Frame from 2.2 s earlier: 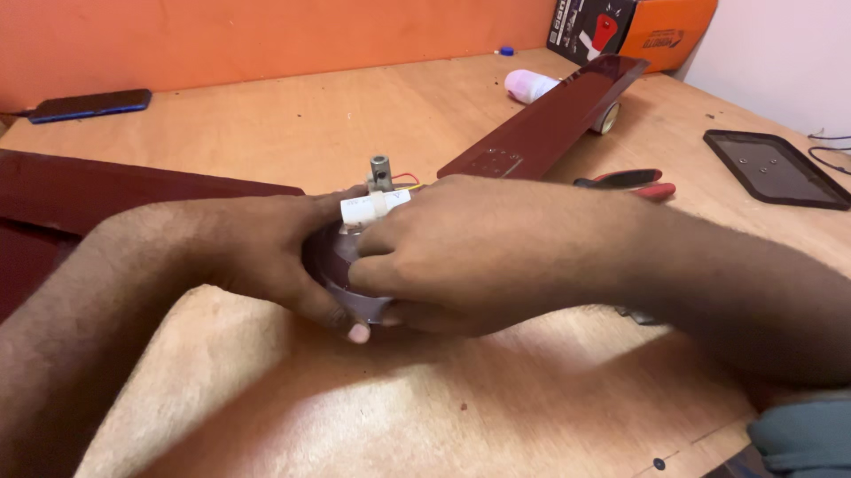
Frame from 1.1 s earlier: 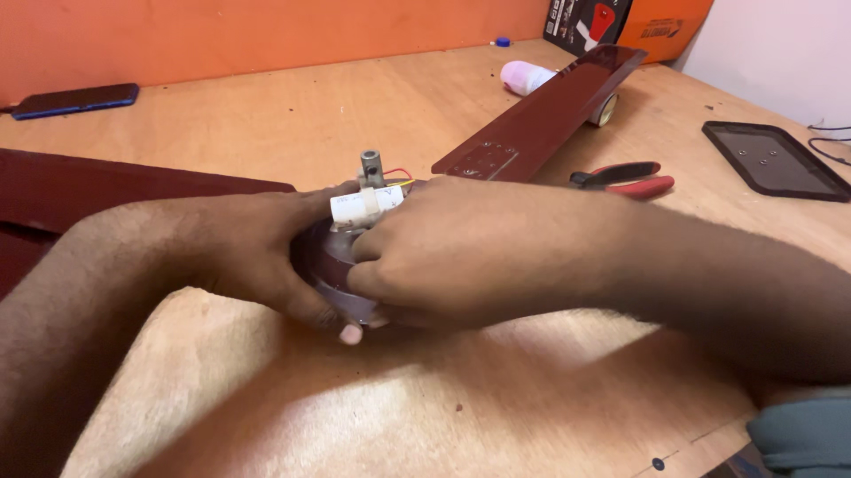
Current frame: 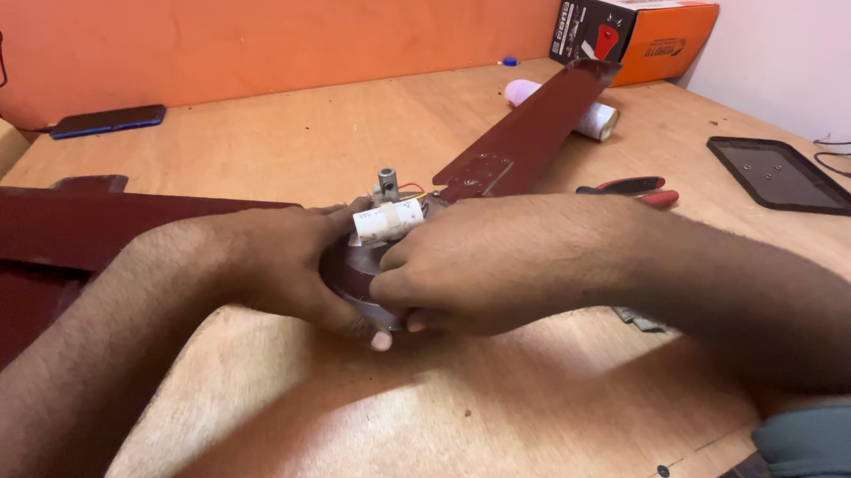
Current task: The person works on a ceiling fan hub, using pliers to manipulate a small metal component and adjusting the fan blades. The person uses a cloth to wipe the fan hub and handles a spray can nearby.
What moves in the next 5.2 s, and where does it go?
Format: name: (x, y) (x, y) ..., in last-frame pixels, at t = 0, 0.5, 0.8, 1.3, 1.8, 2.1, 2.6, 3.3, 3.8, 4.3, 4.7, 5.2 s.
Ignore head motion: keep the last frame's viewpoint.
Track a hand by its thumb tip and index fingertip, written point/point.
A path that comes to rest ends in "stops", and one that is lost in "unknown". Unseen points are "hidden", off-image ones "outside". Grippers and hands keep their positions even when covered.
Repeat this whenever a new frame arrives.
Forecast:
left hand: (367, 349)/(365, 223) (371, 354)/(368, 218) (373, 356)/(373, 212) (371, 353)/(370, 216) (374, 350)/(373, 223) (381, 348)/(389, 222) (395, 324)/(364, 249) (402, 323)/(365, 248) (377, 346)/(379, 237) (363, 351)/(347, 244) (368, 353)/(342, 239) (364, 352)/(352, 252)
right hand: (414, 330)/(420, 315) (409, 321)/(417, 292) (412, 316)/(426, 290) (405, 324)/(418, 309) (428, 236)/(428, 215) (551, 102)/(574, 91) (621, 162)/(626, 164) (616, 130)/(614, 136) (467, 245)/(442, 238) (420, 316)/(418, 313) (421, 323)/(413, 306) (395, 334)/(407, 303)

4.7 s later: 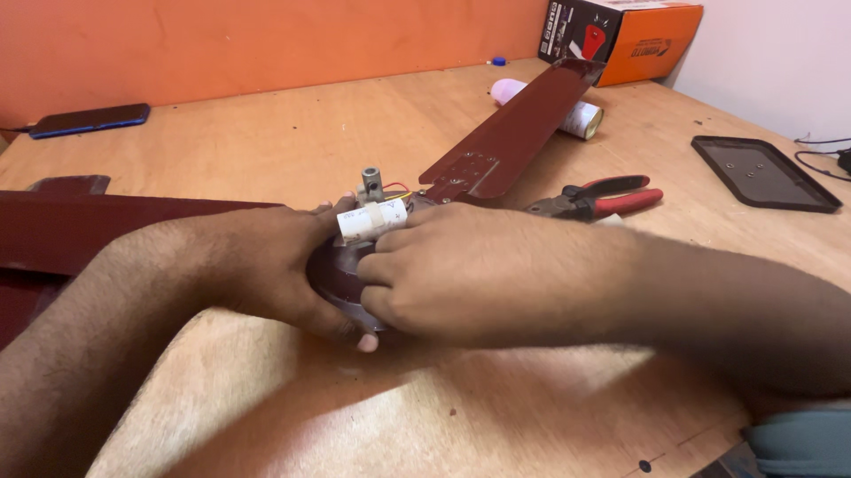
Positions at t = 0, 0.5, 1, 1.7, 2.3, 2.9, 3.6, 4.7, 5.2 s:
left hand: (361, 352)/(335, 238) (357, 351)/(344, 250) (356, 354)/(348, 248) (357, 352)/(339, 245) (361, 354)/(339, 238) (364, 356)/(350, 246) (362, 354)/(352, 241) (366, 356)/(358, 250) (365, 356)/(351, 246)
right hand: (415, 321)/(407, 304) (389, 333)/(400, 302) (409, 314)/(402, 307) (412, 312)/(408, 303) (414, 311)/(409, 302) (443, 302)/(446, 290) (438, 308)/(434, 287) (442, 306)/(445, 291) (444, 291)/(437, 291)

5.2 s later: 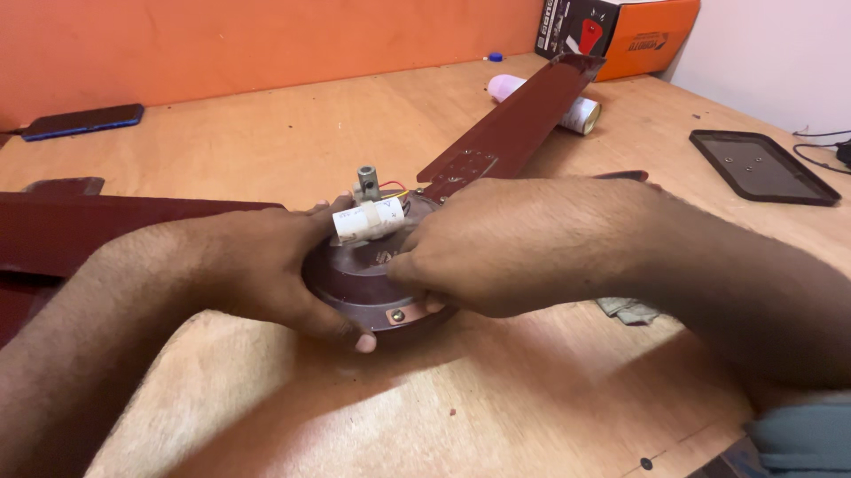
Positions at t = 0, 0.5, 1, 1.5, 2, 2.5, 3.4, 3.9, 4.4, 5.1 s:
left hand: (363, 352)/(348, 243) (365, 349)/(353, 236) (364, 351)/(357, 235) (365, 353)/(353, 234) (357, 351)/(341, 243) (355, 358)/(355, 220) (354, 350)/(337, 242) (355, 355)/(346, 244) (357, 354)/(341, 241) (357, 351)/(345, 232)
right hand: (441, 286)/(434, 286) (440, 287)/(439, 283) (438, 298)/(447, 283) (443, 291)/(451, 281) (396, 316)/(402, 291) (387, 311)/(397, 293) (412, 308)/(407, 296) (407, 309)/(407, 292) (412, 305)/(413, 289) (412, 301)/(417, 285)

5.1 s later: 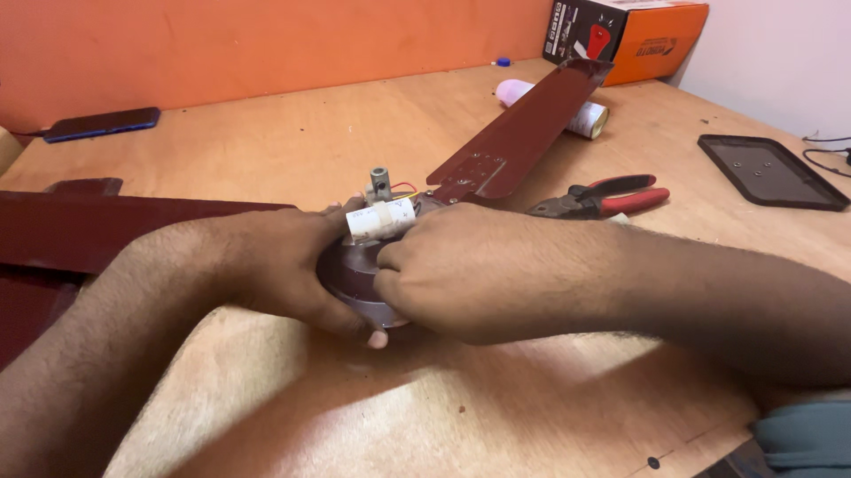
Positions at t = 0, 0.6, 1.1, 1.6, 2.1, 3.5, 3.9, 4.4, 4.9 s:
left hand: (369, 353)/(357, 237) (370, 348)/(349, 248) (368, 351)/(349, 239) (361, 346)/(347, 250) (370, 350)/(349, 250) (369, 349)/(343, 248) (363, 349)/(352, 246) (367, 352)/(359, 232) (366, 344)/(347, 245)
right hand: (424, 304)/(429, 290) (415, 314)/(423, 294) (416, 322)/(415, 312) (406, 331)/(377, 322) (414, 331)/(392, 315) (408, 324)/(390, 319) (409, 330)/(381, 339) (410, 327)/(386, 326) (408, 333)/(378, 334)

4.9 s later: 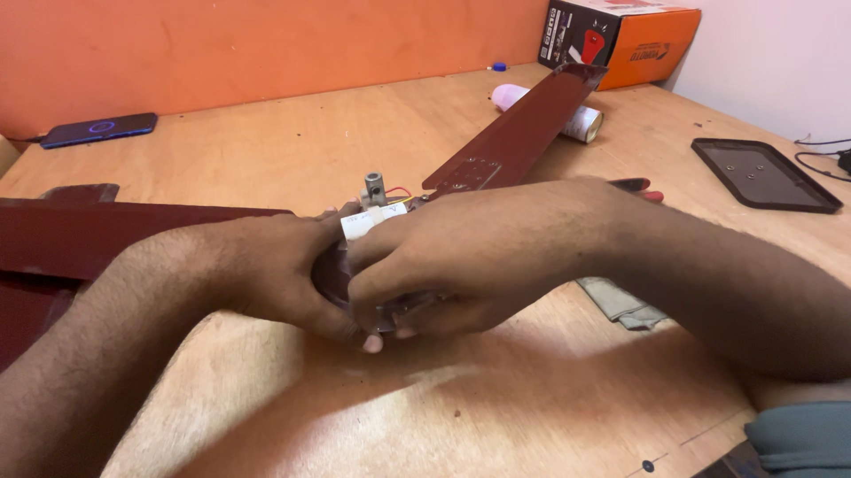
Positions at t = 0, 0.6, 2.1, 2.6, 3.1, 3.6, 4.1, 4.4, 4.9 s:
small metal screw: (382, 323) hidden hidden hidden (680, 161) (680, 200) stops
small metal washer: hidden hidden hidden hidden hidden (729, 169) (648, 201) (581, 227) (419, 291)
left hand: (363, 348)/(344, 250) (365, 356)/(353, 249) (367, 357)/(362, 239) (368, 349)/(368, 245) (366, 343)/(377, 232) (363, 342)/(348, 274) (377, 343)/(391, 230) (378, 343)/(369, 238) (401, 335)/(372, 246)
right hand: (404, 337)/(375, 338) (411, 331)/(394, 340) (400, 324)/(391, 326) (489, 161)/(475, 141) (679, 156)/(672, 161) (737, 171)/(731, 161) (713, 122)/(714, 117) (538, 162)/(535, 146) (433, 309)/(433, 295)

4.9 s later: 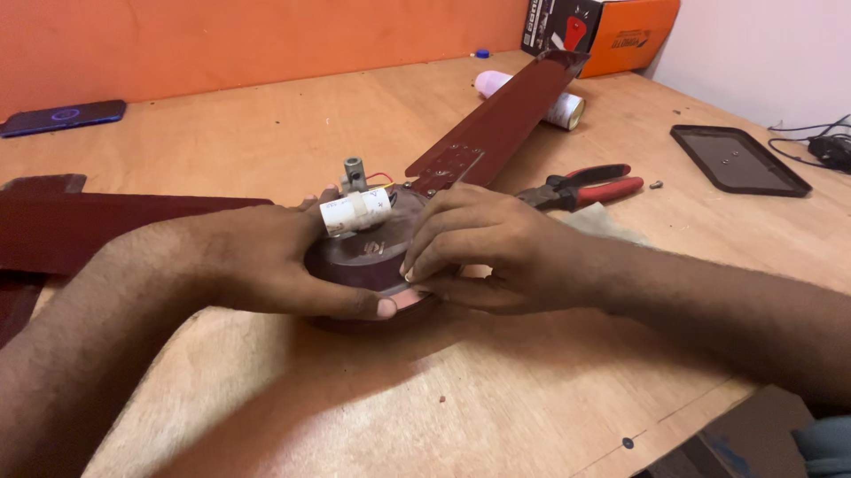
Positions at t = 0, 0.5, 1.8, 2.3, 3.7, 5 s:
red and black pliers: (576, 190) (576, 190) (576, 190) (553, 199) (568, 161) (568, 161)
small metal screw: (656, 185) (656, 185) (656, 185) hidden (646, 187) (372, 292)
small metal washer: (407, 278) (407, 283) (383, 305) stops
left hand: (389, 321)/(358, 233) (373, 309)/(344, 247) (370, 312)/(338, 240) (369, 316)/(344, 243) (362, 314)/(331, 245) (369, 321)/(335, 237)
right hand: (422, 294)/(421, 279) (428, 299)/(422, 285) (412, 334)/(393, 315) (520, 189)/(528, 179) (654, 189)/(656, 183) (396, 309)/(396, 288)

